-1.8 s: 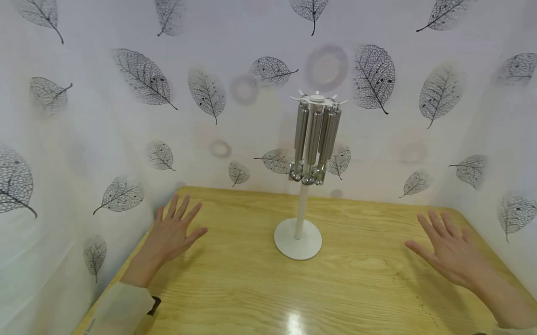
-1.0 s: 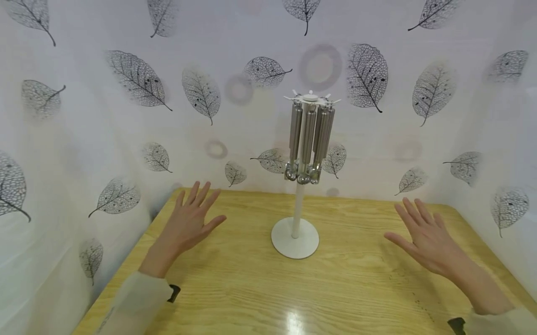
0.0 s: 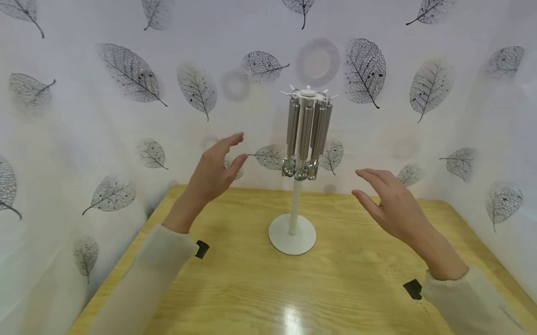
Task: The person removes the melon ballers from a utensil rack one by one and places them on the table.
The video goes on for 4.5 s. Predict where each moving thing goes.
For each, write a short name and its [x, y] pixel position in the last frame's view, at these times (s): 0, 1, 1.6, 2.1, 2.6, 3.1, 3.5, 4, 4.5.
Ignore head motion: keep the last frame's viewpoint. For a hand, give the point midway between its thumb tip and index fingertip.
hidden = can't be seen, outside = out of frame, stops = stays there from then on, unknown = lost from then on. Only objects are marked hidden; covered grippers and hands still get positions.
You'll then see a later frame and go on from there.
steel melon baller: hidden hidden hidden [298, 137] [301, 139] [296, 138] [294, 142] [307, 138] [344, 159]
left hand: [244, 146] [283, 88] [287, 94] [290, 98] stops
right hand: [355, 182] [332, 150] [318, 150] [312, 145] [303, 142] [295, 141] [291, 142] [306, 140] [339, 158]

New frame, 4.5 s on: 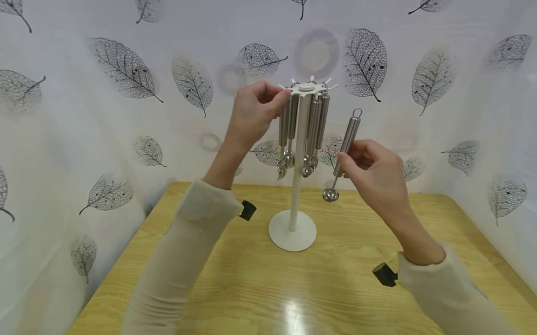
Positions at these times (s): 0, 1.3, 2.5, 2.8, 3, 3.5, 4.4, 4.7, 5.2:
steel melon baller: [344, 154] [350, 220] [343, 242] [346, 239] [346, 239] [339, 239] [336, 241] [336, 243] [330, 243]
right hand: [340, 154] [348, 214] [339, 237] [342, 234] [342, 233] [336, 233] [333, 233] [333, 234] [326, 235]

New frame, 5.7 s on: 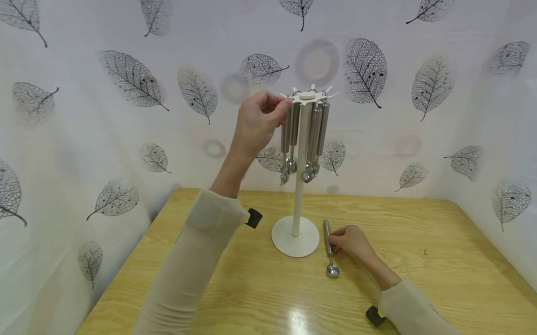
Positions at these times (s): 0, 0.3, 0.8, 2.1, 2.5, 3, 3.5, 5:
steel melon baller: [313, 141] [313, 141] [313, 141] [313, 141] [312, 141] [309, 141] [310, 144] [354, 175]
right hand: [328, 241] [330, 236] [330, 211] [323, 144] [320, 139] [312, 137] [307, 136] [350, 170]

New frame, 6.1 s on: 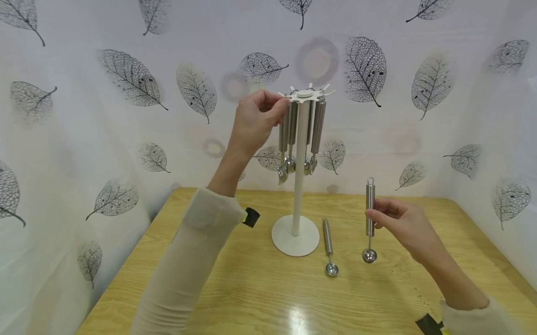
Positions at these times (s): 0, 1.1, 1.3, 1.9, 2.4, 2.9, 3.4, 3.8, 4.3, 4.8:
steel melon baller: [370, 220] [351, 237] [352, 237] [349, 239] [344, 242] [343, 243] [343, 245] stops
right hand: [368, 213] [345, 225] [346, 226] [345, 227] [341, 231] [339, 232] [337, 234] [336, 236] stops

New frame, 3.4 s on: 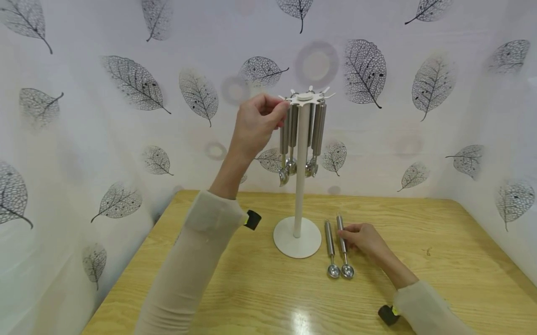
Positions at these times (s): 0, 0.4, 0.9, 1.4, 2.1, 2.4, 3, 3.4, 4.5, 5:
right hand: [338, 235] [338, 237] [337, 240] [338, 240] [343, 230] [343, 209] [335, 162] [330, 140] [317, 130] [314, 131]

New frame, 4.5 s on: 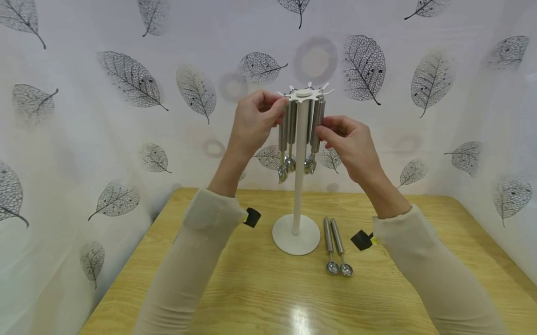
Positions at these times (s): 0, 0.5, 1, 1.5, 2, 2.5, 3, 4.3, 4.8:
steel melon baller: [316, 135] [316, 136] [327, 134] [333, 135] [344, 142] [355, 156] [367, 165] [381, 181] [383, 184]
left hand: [286, 103] [286, 103] [286, 103] [286, 103] [286, 101] [284, 96] [283, 95] [284, 88] [310, 94]
right hand: [316, 127] [313, 128] [323, 129] [328, 130] [338, 137] [351, 153] [362, 161] [377, 178] [379, 181]

